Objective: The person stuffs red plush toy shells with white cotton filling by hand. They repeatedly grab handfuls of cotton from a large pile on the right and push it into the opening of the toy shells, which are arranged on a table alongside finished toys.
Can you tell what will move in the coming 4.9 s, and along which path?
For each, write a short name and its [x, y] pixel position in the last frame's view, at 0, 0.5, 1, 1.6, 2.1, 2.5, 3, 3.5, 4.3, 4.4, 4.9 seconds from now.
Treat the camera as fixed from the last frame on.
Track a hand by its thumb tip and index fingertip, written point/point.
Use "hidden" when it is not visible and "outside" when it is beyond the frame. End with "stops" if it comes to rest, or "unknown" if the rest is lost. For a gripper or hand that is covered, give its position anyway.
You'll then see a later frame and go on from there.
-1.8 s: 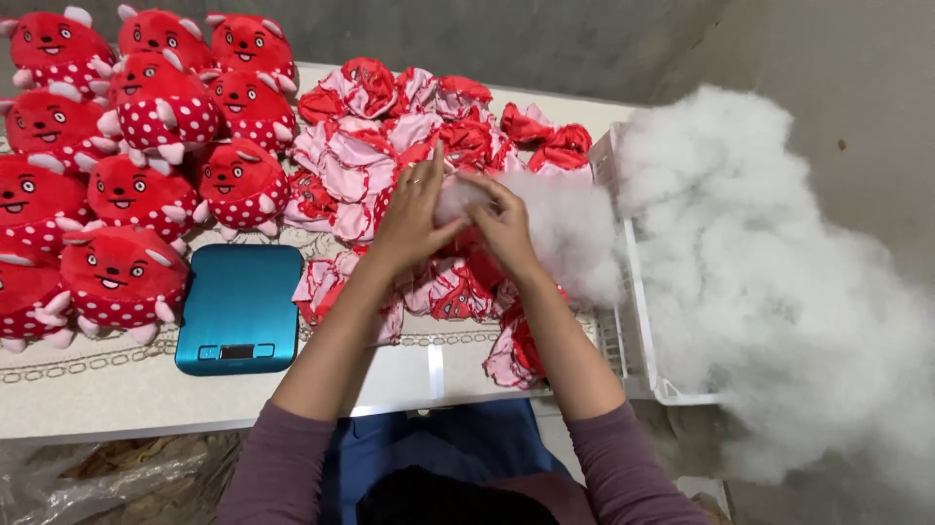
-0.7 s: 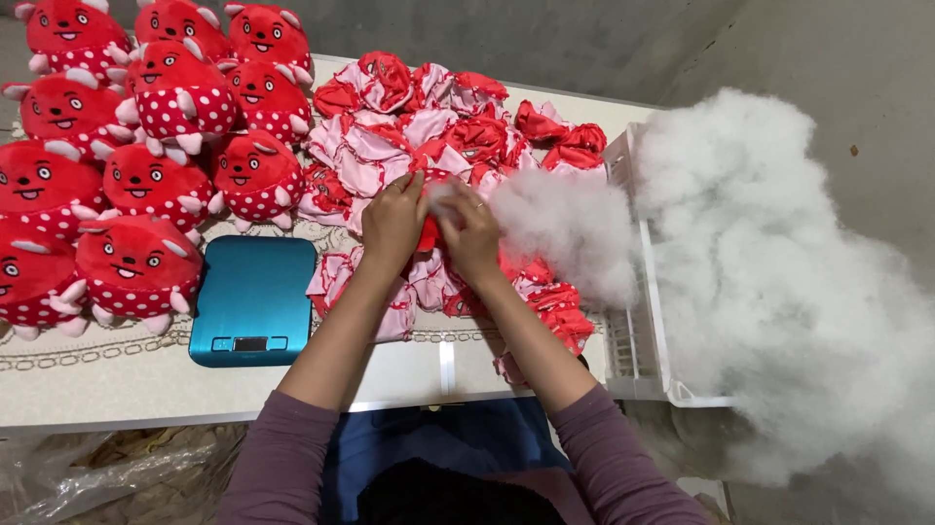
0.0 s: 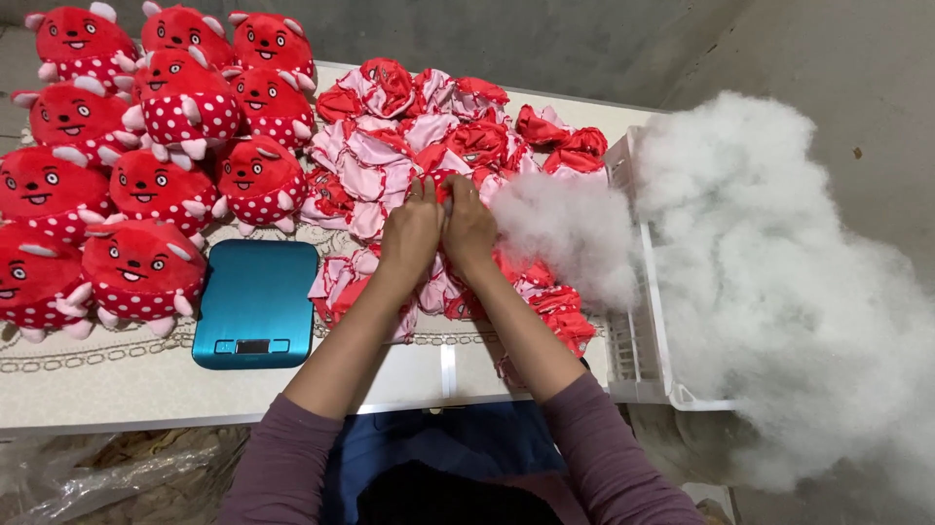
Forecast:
red polka-dot plush toy shell: [437, 209] [432, 206] [438, 203] [440, 207] [439, 207] [442, 214] [438, 217] [437, 212] [422, 213] [415, 211] [398, 217]
small tuft of white cotton: hidden hidden hidden hidden hidden hidden hidden hidden hidden [508, 201] [472, 214]
left hand: [436, 207]/[431, 180] [431, 211]/[420, 161] [428, 209]/[420, 173] [433, 200]/[438, 175] [434, 201]/[431, 168] [443, 222]/[444, 186] [432, 215]/[434, 185] [431, 212]/[427, 176] [419, 199]/[427, 177] [431, 204]/[442, 186] [455, 219]/[468, 188]
right hand: [442, 206]/[446, 188] [436, 212]/[441, 196] [445, 200]/[445, 183] [452, 203]/[446, 192] [446, 209]/[445, 195] [441, 199]/[446, 201] [434, 220]/[435, 193] [442, 204]/[436, 184] [490, 239]/[494, 197] [498, 241]/[493, 208] [478, 230]/[472, 197]

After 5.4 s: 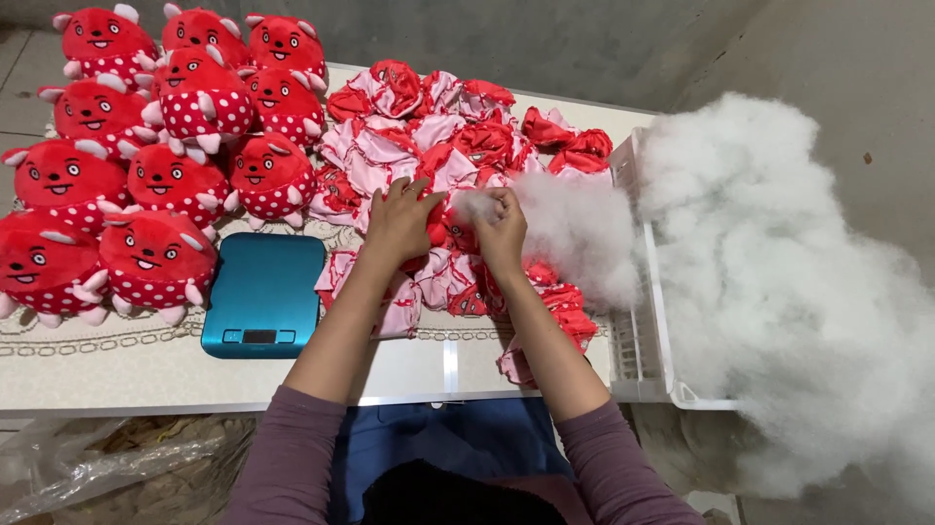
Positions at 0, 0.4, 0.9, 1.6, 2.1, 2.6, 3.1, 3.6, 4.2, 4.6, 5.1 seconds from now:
red polka-dot plush toy shell: [413, 216] [414, 218] [423, 215] [431, 211] [446, 206] [437, 212] [434, 212] [442, 209] [429, 195] stops
small tuft of white cotton: [475, 206] [439, 213] [436, 218] hidden hidden hidden hidden hidden hidden hidden hidden
left hand: [432, 235]/[443, 196] [415, 211]/[425, 185] [420, 207]/[425, 177] [421, 203]/[416, 179] [446, 214]/[444, 185] [429, 212]/[423, 172] [426, 199]/[420, 174] [452, 230]/[464, 190] [424, 192]/[432, 164] [446, 214]/[457, 194] [442, 216]/[448, 202]
right hand: [469, 208]/[479, 193] [449, 219]/[434, 204] [432, 223]/[432, 196] [431, 207]/[429, 202] [450, 199]/[456, 189] [440, 208]/[433, 199] [443, 206]/[437, 194] [459, 192]/[463, 191] [439, 215]/[440, 199] [460, 198]/[453, 203] [453, 210]/[448, 203]

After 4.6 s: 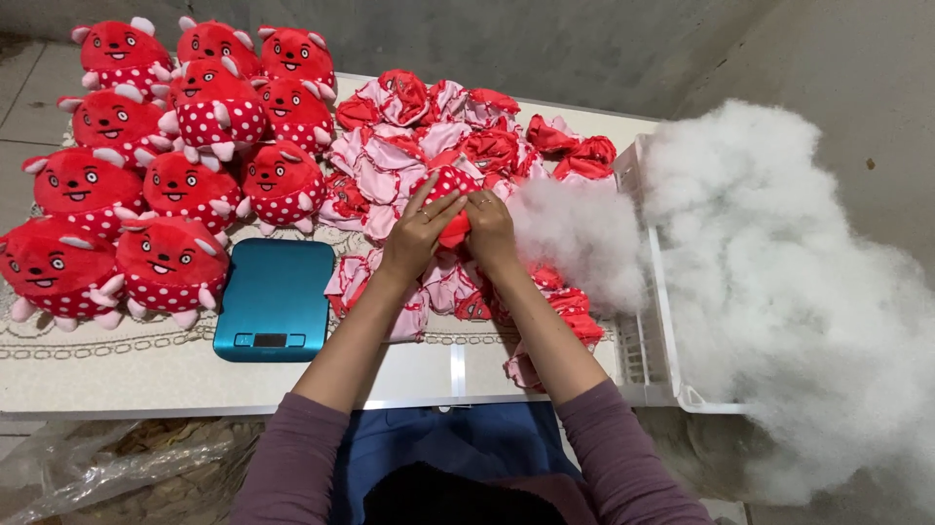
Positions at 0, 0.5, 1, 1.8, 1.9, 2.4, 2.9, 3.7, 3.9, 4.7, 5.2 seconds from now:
left hand: [454, 220]/[464, 201] [449, 222]/[454, 209] [449, 228]/[453, 217] [447, 228]/[446, 229] [448, 227]/[446, 225] [455, 221]/[451, 220] [447, 212]/[442, 217] [427, 212]/[433, 203] [437, 207]/[450, 196] [453, 217]/[449, 209] [447, 209]/[444, 206]
right hand: [466, 205]/[460, 210] [459, 217]/[454, 209] [452, 223]/[452, 208] [459, 222]/[457, 225] [457, 222]/[455, 221] [458, 221]/[455, 212] [450, 215]/[444, 204] [450, 206]/[440, 182] [453, 208]/[447, 196] [457, 214]/[452, 191] [454, 221]/[449, 191]

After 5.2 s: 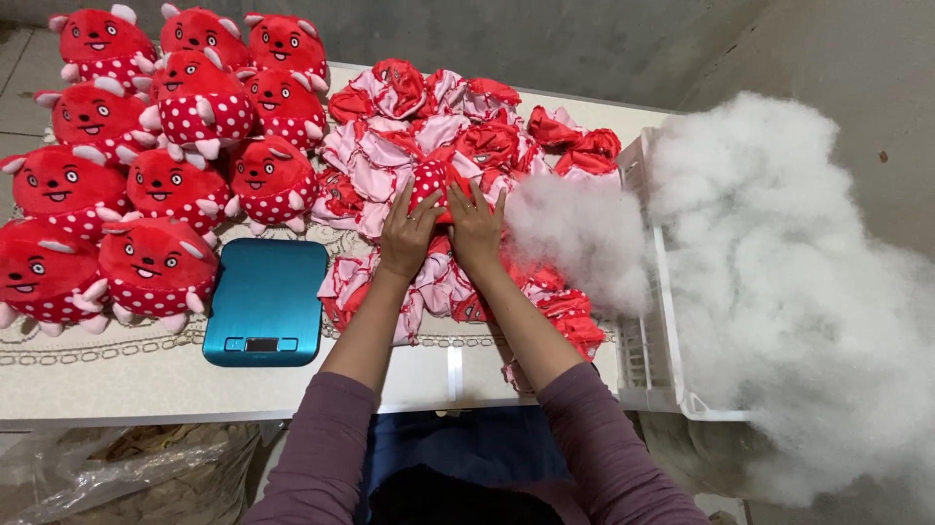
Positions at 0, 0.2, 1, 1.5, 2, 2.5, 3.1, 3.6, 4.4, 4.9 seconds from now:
left hand: [445, 208]/[442, 206] [450, 216]/[446, 213] [431, 206]/[431, 204] [429, 206]/[424, 214] [439, 210]/[437, 206] [431, 206]/[425, 209] [436, 212]/[430, 216] [426, 209]/[420, 221] [431, 211]/[427, 221] [425, 212]/[436, 207]
right hand: [453, 219]/[447, 188] [457, 216]/[446, 188] [440, 210]/[442, 200] [432, 212]/[442, 211] [440, 206]/[451, 214] [440, 201]/[450, 214] [443, 204]/[451, 215] [447, 210]/[453, 210] [437, 205]/[445, 210] [442, 207]/[434, 187]

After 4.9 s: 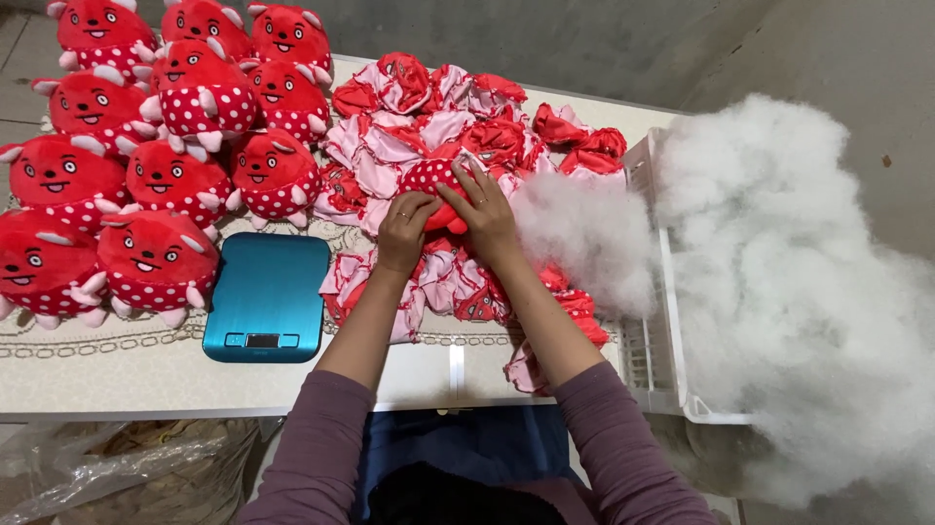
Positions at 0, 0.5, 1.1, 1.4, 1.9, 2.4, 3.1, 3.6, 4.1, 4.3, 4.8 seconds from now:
left hand: [428, 207]/[439, 202] [427, 201]/[438, 187] [425, 203]/[436, 185] [418, 204]/[431, 187] [458, 246]/[454, 176] [491, 252]/[514, 190] [490, 234]/[513, 178] [480, 204]/[489, 193] [462, 197]/[469, 188] [469, 203]/[479, 178] [458, 220]/[458, 164]
right hand: [445, 202]/[438, 182] [438, 218]/[446, 206] [437, 236]/[442, 186] [437, 239]/[438, 198] [496, 225]/[494, 175] [506, 219]/[501, 214] [502, 223]/[511, 207] [501, 207]/[495, 200] [537, 217]/[531, 215] [519, 236]/[532, 221] [446, 222]/[455, 166]

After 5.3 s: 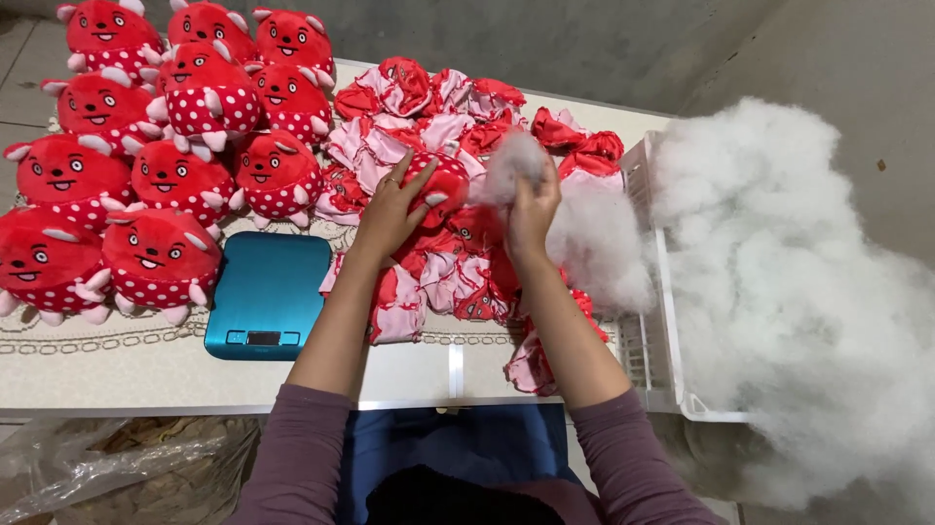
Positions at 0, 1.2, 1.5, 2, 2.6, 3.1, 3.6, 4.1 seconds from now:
red polka-dot plush toy shell: [431, 190] [444, 186] [447, 183] [440, 188] [439, 195] [446, 201] stops
small tuft of white cotton: [513, 165] [439, 213] [445, 210] [449, 213] [473, 220] [459, 184] [456, 202] [462, 202]
left hand: [427, 210]/[439, 162] [428, 199]/[436, 167] [431, 189]/[436, 177] [430, 181]/[422, 180] [423, 181]/[429, 171] [435, 193]/[441, 163] [438, 189]/[445, 161] [450, 198]/[452, 168]
right hand: [512, 172]/[530, 151] [455, 223]/[441, 193] [470, 218]/[450, 188] [442, 237]/[437, 197] [477, 211]/[472, 209] [460, 185]/[456, 160] [466, 219]/[461, 180] [466, 188]/[469, 172]

